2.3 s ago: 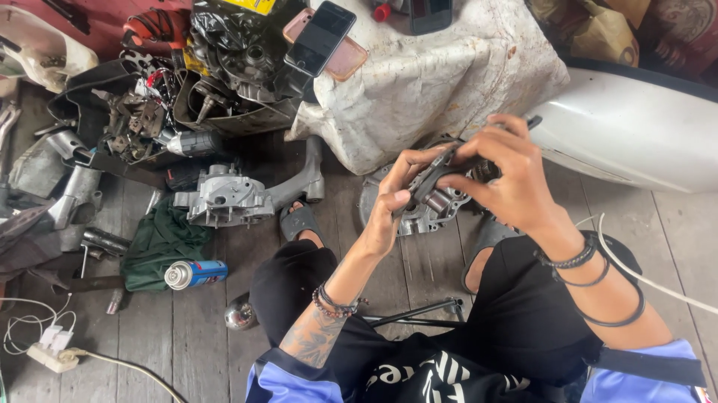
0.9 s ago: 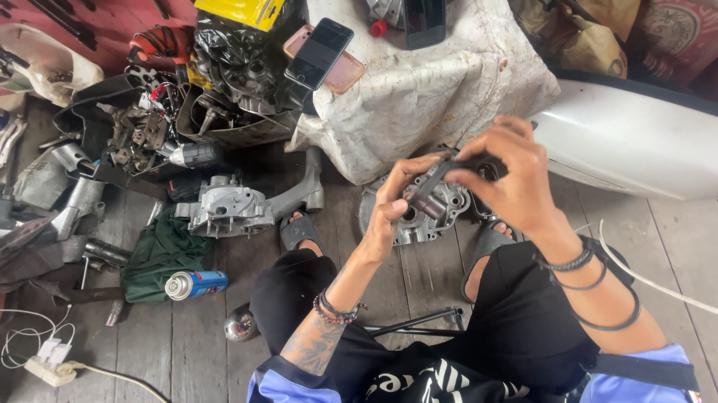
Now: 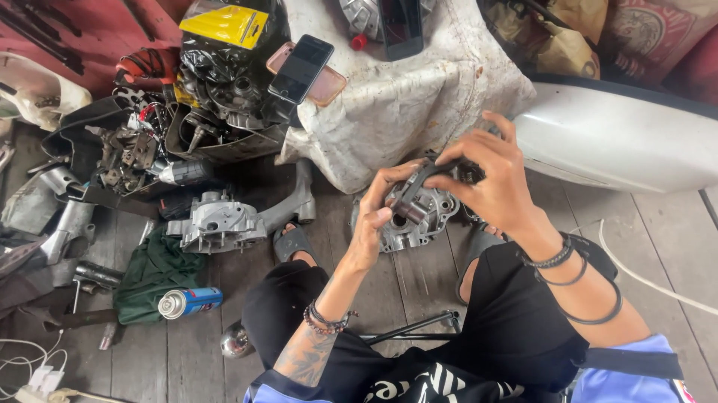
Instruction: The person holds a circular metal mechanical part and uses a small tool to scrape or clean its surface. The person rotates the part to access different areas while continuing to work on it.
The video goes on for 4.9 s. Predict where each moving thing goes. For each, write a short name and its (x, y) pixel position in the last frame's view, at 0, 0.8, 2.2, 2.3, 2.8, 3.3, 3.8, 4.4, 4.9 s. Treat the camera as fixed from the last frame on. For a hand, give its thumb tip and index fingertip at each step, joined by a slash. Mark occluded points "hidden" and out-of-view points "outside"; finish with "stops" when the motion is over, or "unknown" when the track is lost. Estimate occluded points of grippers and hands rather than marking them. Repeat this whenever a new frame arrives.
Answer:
left hand: (391, 208)/(420, 166) (389, 209)/(417, 164) (392, 210)/(422, 169) (388, 208)/(420, 168) (380, 210)/(416, 171) (379, 210)/(416, 170) (374, 205)/(411, 167) (379, 205)/(417, 165) (387, 190)/(418, 160)
right hand: (422, 181)/(440, 163) (427, 171)/(449, 157) (419, 186)/(441, 169) (426, 173)/(452, 158) (430, 178)/(447, 163) (431, 178)/(448, 164) (421, 183)/(439, 168) (417, 195)/(437, 176) (415, 191)/(435, 173)

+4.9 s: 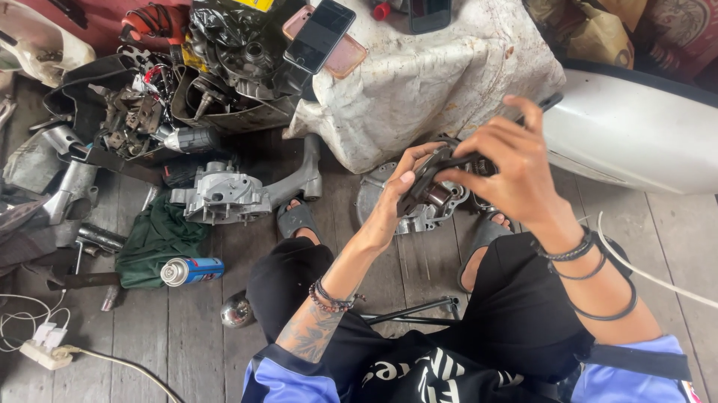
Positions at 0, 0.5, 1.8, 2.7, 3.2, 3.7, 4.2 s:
left hand: (408, 170)/(441, 141) (416, 169)/(447, 144) (418, 168)/(443, 148) (414, 163)/(446, 149) (413, 163)/(448, 152) (419, 167)/(451, 154) (409, 162)/(434, 147)
right hand: (435, 173)/(458, 156) (439, 184)/(461, 164) (426, 191)/(449, 172) (429, 180)/(454, 166) (428, 184)/(451, 168) stops

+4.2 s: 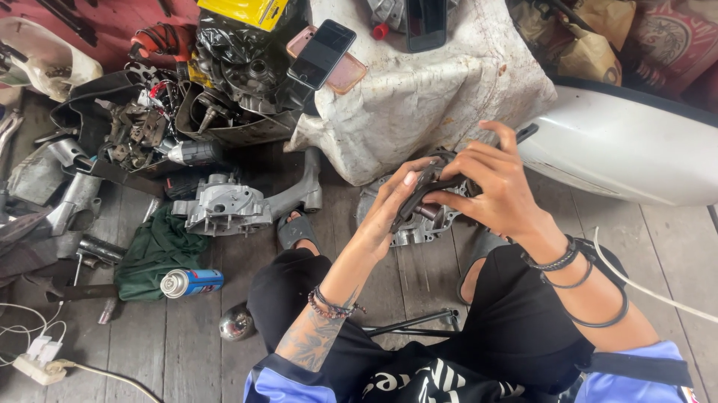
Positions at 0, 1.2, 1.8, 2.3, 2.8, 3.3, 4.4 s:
round metal crankshaft web with pin: (417, 198) (417, 198) (415, 200) (410, 193) (412, 194) (405, 196) (399, 194)
long dark scraping tool: (478, 166) (473, 165) (477, 170) (467, 175) (477, 169) (468, 178) (459, 188)
left hand: (408, 174)/(432, 160) (411, 172)/(441, 157) (405, 169)/(432, 163) (393, 167)/(413, 168) (391, 172)/(401, 174) (379, 173)/(407, 173) (373, 174)/(399, 168)
right hand: (425, 193)/(445, 180) (426, 192)/(446, 177) (441, 170)/(451, 165) (440, 176)/(448, 168) (446, 168)/(460, 163) (438, 177)/(445, 173) (434, 186)/(441, 183)

